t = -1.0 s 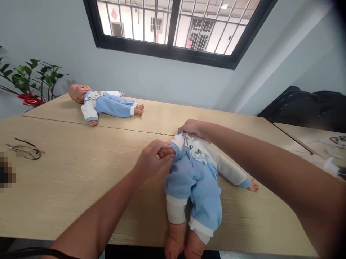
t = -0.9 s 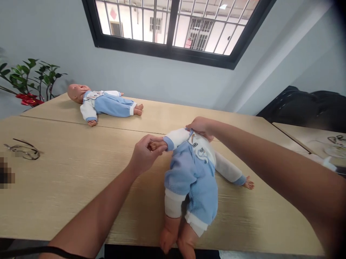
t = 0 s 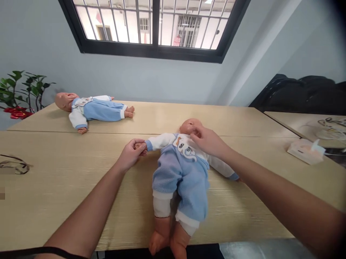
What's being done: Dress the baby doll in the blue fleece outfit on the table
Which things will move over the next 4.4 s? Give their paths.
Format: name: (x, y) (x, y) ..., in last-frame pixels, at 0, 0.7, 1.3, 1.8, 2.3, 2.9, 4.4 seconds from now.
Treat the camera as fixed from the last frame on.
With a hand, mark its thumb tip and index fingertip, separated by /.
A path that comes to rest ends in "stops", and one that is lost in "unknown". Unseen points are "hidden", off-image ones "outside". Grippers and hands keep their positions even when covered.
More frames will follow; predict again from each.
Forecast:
baby doll in blue and white outfit: (182, 164) (185, 163) (193, 160) (195, 161) stops
left hand: (147, 143)/(144, 142) (175, 142)/(175, 138) (196, 153)/(198, 150) (197, 150)/(201, 147) (200, 158)/(199, 149) (208, 145)/(210, 150) (208, 165)/(209, 162)
right hand: (195, 136)/(192, 136) (234, 174)/(239, 163) (231, 140)/(235, 128) (224, 145)/(228, 135) (224, 146)/(228, 136) (207, 156)/(200, 146) (219, 158)/(215, 160)

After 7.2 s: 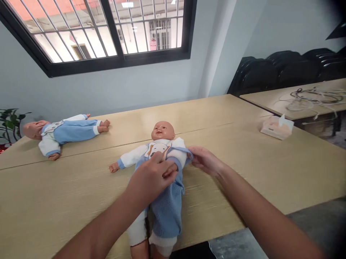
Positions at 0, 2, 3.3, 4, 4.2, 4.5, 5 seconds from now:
baby doll in blue and white outfit: (159, 168) (144, 168) (146, 172) (153, 175) (153, 175) (157, 157) (157, 157)
left hand: (172, 169)/(170, 172) (137, 133)/(130, 129) (201, 190)/(201, 191) (120, 225)/(127, 210) (127, 216)/(126, 206) (132, 198)/(131, 198) (139, 192)/(139, 193)
right hand: (188, 147)/(189, 155) (166, 142)/(161, 145) (183, 148)/(172, 161) (186, 180)/(178, 166) (158, 252)/(146, 234) (172, 195)/(164, 188) (149, 225)/(139, 219)

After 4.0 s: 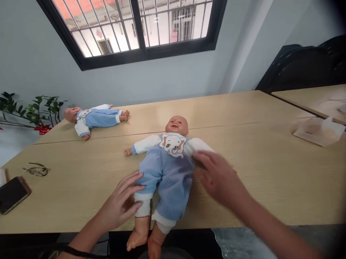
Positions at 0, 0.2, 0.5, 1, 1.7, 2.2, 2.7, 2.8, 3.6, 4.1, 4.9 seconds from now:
baby doll in blue and white outfit: (169, 162) (169, 162) (174, 147) (174, 147) (171, 154) (173, 152) (172, 155) (172, 155) (174, 153) (174, 152) (182, 145)
left hand: (138, 198)/(144, 188) (143, 193)/(143, 185) (149, 179)/(147, 180) (154, 176)/(154, 177) (154, 190)/(152, 187) (148, 193)/(149, 196) (160, 210)/(163, 206) (165, 213)/(169, 204) (175, 213)/(176, 212) (182, 217)/(180, 210) (170, 159)/(175, 156)
right hand: (200, 171)/(194, 157) (170, 225)/(160, 208) (185, 183)/(178, 176) (162, 204)/(154, 197) (165, 210)/(163, 197) (152, 210)/(151, 201) (155, 218)/(151, 206) (177, 210)/(171, 199) (186, 202)/(185, 205) (195, 202)/(196, 208) (197, 135)/(198, 129)

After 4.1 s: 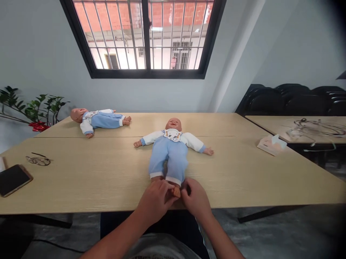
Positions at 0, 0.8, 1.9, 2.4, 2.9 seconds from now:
left hand: (174, 196)/(173, 190) (168, 152)/(171, 151) unknown
right hand: (185, 187)/(185, 191) (188, 140)/(189, 135) (165, 140)/(172, 149) unknown

